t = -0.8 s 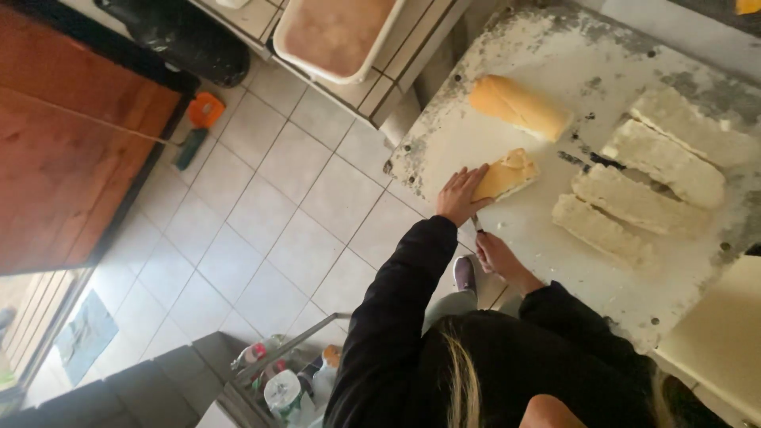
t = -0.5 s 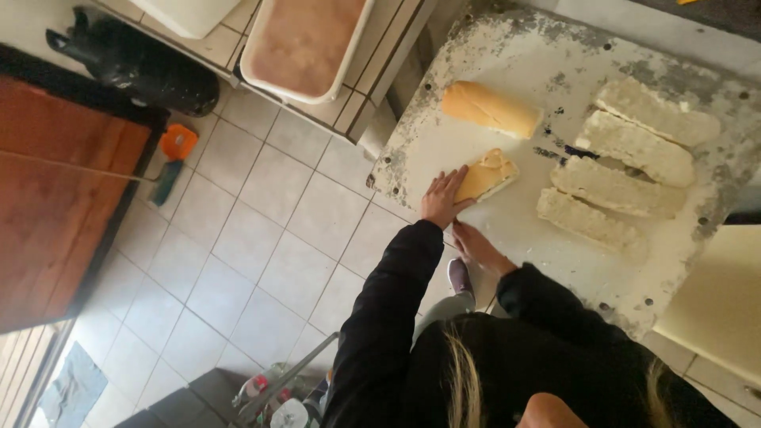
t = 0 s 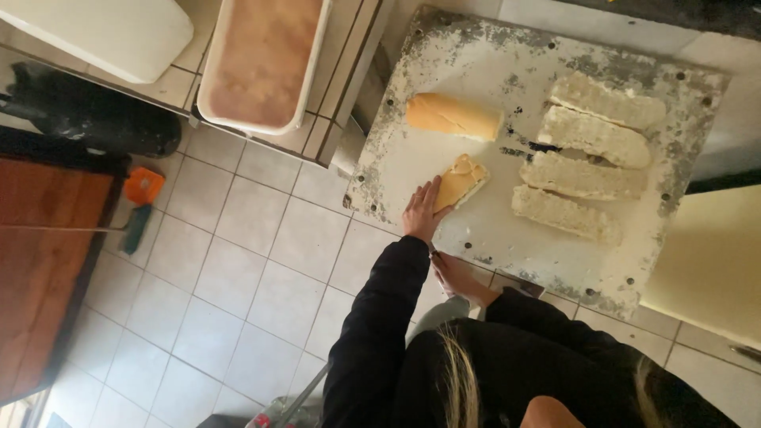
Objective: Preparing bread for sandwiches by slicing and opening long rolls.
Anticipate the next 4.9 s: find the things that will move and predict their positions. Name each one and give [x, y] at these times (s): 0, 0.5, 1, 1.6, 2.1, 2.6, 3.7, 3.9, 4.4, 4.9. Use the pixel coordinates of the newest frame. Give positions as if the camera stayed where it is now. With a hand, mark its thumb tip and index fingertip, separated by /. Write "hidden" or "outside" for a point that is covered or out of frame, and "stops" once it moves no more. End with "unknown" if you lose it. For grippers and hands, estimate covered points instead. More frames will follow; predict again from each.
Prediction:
black-handled knife: [432, 250] [405, 212] [467, 253] [453, 233] [528, 181] [510, 130] [475, 134] [468, 121] [487, 120] [459, 114]
golden bread roll: [453, 117] [453, 117] [453, 117] [453, 117] [464, 115] [464, 104] [464, 100] [465, 98] [489, 86] [485, 86]
left hand: [454, 208]/[438, 177] [455, 210]/[443, 178] [447, 210]/[445, 179] [442, 173]/[439, 173] [474, 140]/[484, 103] [490, 125]/[501, 89] [499, 105]/[502, 80] [489, 105]/[493, 78] [472, 104]/[464, 74] [467, 104]/[462, 80]
right hand: [431, 250]/[436, 255] [428, 279]/[430, 276] [476, 265]/[476, 255] [464, 240]/[464, 226] [515, 198]/[523, 200] [507, 138]/[506, 147] [474, 136]/[470, 149] [477, 113]/[472, 123] [484, 121]/[483, 132] [460, 116]/[460, 128]

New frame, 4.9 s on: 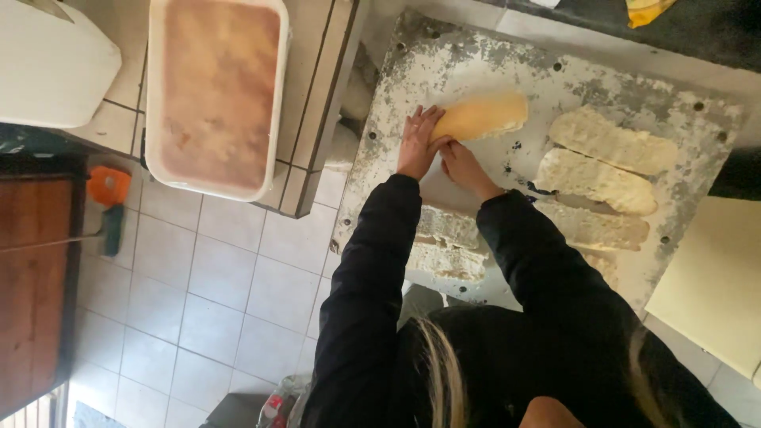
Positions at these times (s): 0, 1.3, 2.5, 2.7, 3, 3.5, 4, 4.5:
black-handled knife: [442, 143] [454, 187] [606, 114] [616, 149] [625, 141] [583, 171] [572, 198] [608, 168]
golden bread roll: [471, 119] [477, 132] [472, 133] [470, 144] [468, 146] [471, 135] [468, 132] [475, 138]
long bread roll half: [596, 182] [596, 182] [596, 182] [596, 182] [596, 182] [603, 185] [612, 185] [597, 191]
left hand: [451, 138]/[444, 110] [439, 113]/[441, 103] [490, 121]/[488, 76] [480, 135]/[484, 111] [479, 131]/[490, 108] [504, 169]/[512, 128] [491, 179]/[497, 140] [496, 165]/[501, 128]
right hand: [444, 147]/[444, 158] [480, 198]/[475, 186] [601, 155]/[620, 135] [613, 163]/[631, 148] [621, 148]/[638, 134] [592, 172]/[599, 164] [596, 207]/[606, 197] [608, 167]/[612, 156]

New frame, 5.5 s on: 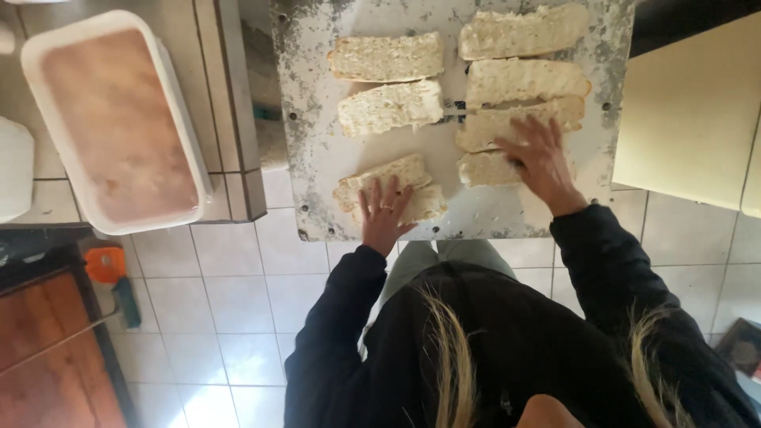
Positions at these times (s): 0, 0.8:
black-handled knife: [509, 158] [527, 215]
short bread roll: [388, 195] [412, 164]
left hand: [419, 227]/[410, 185] [448, 254]/[449, 217]
right hand: [507, 160]/[496, 141] [538, 230]/[549, 220]

